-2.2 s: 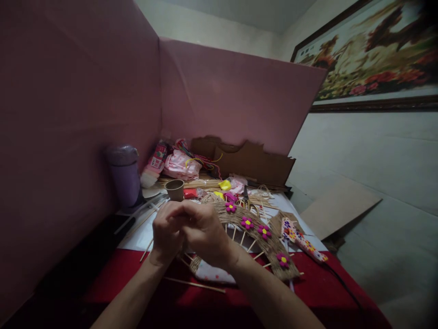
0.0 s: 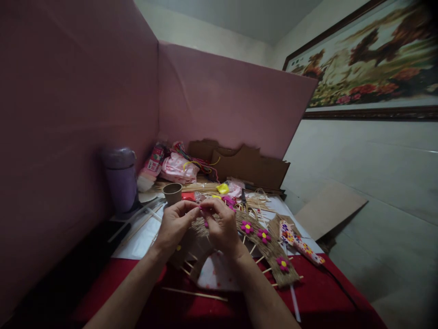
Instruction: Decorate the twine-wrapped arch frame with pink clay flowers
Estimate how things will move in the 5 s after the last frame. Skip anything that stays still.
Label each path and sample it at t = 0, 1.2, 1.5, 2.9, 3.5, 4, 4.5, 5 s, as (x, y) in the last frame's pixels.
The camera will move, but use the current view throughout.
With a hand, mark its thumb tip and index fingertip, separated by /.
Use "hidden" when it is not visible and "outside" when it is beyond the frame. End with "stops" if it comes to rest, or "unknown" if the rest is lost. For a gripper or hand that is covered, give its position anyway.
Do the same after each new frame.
left hand: (203, 208)/(201, 209) (196, 206)/(198, 201) (193, 204)/(197, 203) (202, 211)/(203, 209) (195, 204)/(195, 201) (198, 206)/(197, 203) (199, 204)/(198, 205) (201, 210)/(200, 205)
right hand: (204, 210)/(199, 209) (208, 205)/(203, 199) (210, 203)/(203, 199) (206, 213)/(196, 208) (207, 207)/(202, 203) (203, 208)/(201, 205) stops

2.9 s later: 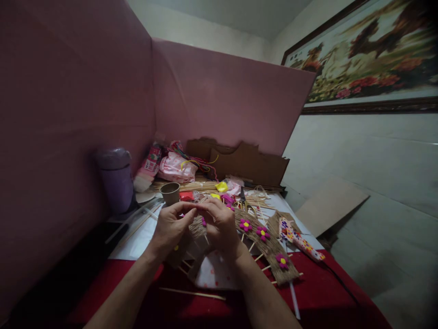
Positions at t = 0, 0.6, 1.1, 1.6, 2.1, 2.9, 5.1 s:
left hand: (198, 211)/(200, 209) (191, 203)/(191, 200) (194, 205)/(193, 203) (195, 204)/(195, 205) (197, 209)/(197, 205) (198, 210)/(199, 207) (195, 214)/(196, 202)

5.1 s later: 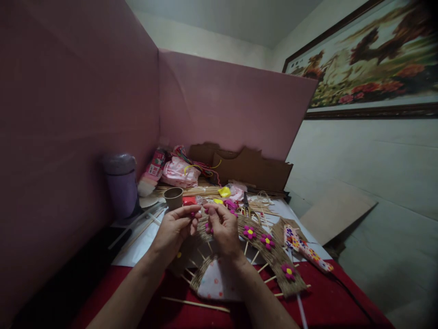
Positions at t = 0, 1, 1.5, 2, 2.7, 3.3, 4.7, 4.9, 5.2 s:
pink clay petal: hidden (209, 212) hidden hidden hidden hidden (192, 221) stops
left hand: (199, 220)/(200, 208) (191, 205)/(188, 207) (196, 210)/(191, 214) (194, 208)/(197, 212) (189, 206)/(188, 205) (189, 219)/(186, 218) (185, 220)/(184, 212) stops

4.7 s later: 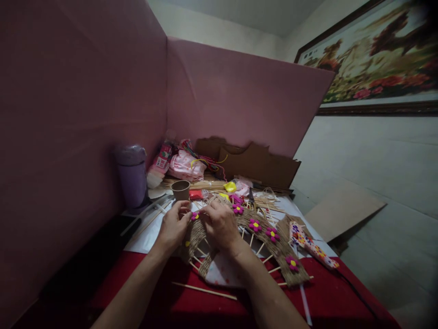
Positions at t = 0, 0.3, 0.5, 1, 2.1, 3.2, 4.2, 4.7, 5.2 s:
left hand: (192, 212)/(191, 204) (191, 211)/(191, 204) (192, 210)/(192, 206) (193, 211)/(193, 209) (193, 210)/(193, 208) (201, 213)/(203, 214) (195, 205)/(196, 206) (204, 215)/(202, 214) (202, 213)/(198, 213)
right hand: (201, 214)/(200, 214) (202, 217)/(199, 217) (206, 217)/(199, 211) (206, 218)/(197, 214) (200, 224)/(194, 220) (207, 214)/(204, 216) (210, 207)/(208, 206) (208, 215)/(202, 215) (203, 216)/(201, 217)

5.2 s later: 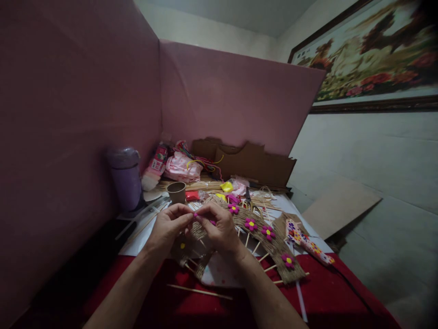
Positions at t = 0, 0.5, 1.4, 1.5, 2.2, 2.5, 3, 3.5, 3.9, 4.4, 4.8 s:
small lump of pink clay: (196, 216) (195, 216) (191, 214) (190, 210) (192, 215) (191, 212) (191, 213) (191, 213) (190, 211) (186, 211) (186, 208)
pink clay petal: hidden hidden (202, 213) (212, 207) (211, 207) (211, 207) (210, 207) (208, 208) (206, 208) stops
left hand: (196, 214)/(193, 215) (195, 212)/(193, 214) (193, 212)/(189, 211) (192, 209)/(189, 204) (196, 214)/(191, 211) (193, 213)/(195, 206) (194, 213)/(193, 207) (194, 213)/(194, 205) (193, 210)/(194, 206) (188, 205)/(194, 205) (186, 203)/(187, 210)
right hand: (197, 217)/(196, 218) (198, 216)/(196, 218) (205, 213)/(202, 214) (210, 206)/(207, 204) (210, 202)/(210, 212) (208, 203)/(205, 207) (210, 203)/(205, 204) (207, 206)/(205, 202) (206, 206)/(205, 204) (205, 207)/(205, 203) (205, 206)/(202, 205)

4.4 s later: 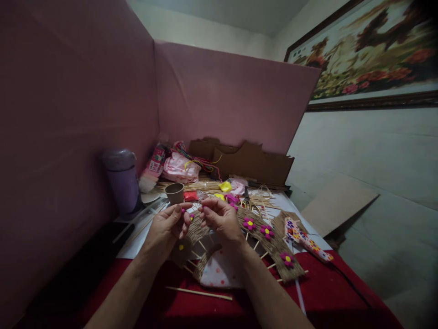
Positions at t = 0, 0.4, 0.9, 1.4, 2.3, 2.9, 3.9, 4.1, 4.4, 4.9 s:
pink clay petal: (201, 209) (202, 211) hidden hidden (194, 217) (193, 219) stops
left hand: (186, 207)/(192, 206) (183, 204)/(184, 211) (183, 206)/(181, 214) (183, 206)/(181, 213) (182, 205)/(180, 214) (181, 206)/(180, 212) (181, 205)/(180, 213) (176, 203)/(175, 211) (177, 204)/(177, 204) (180, 206)/(182, 205)
right hand: (203, 208)/(203, 204) (203, 207)/(200, 206) (196, 219)/(191, 220) (200, 219)/(195, 221) (199, 219)/(197, 221) (195, 231)/(193, 226) (203, 222)/(195, 218) (220, 212)/(208, 204) (233, 210)/(223, 199) (228, 214)/(217, 205)

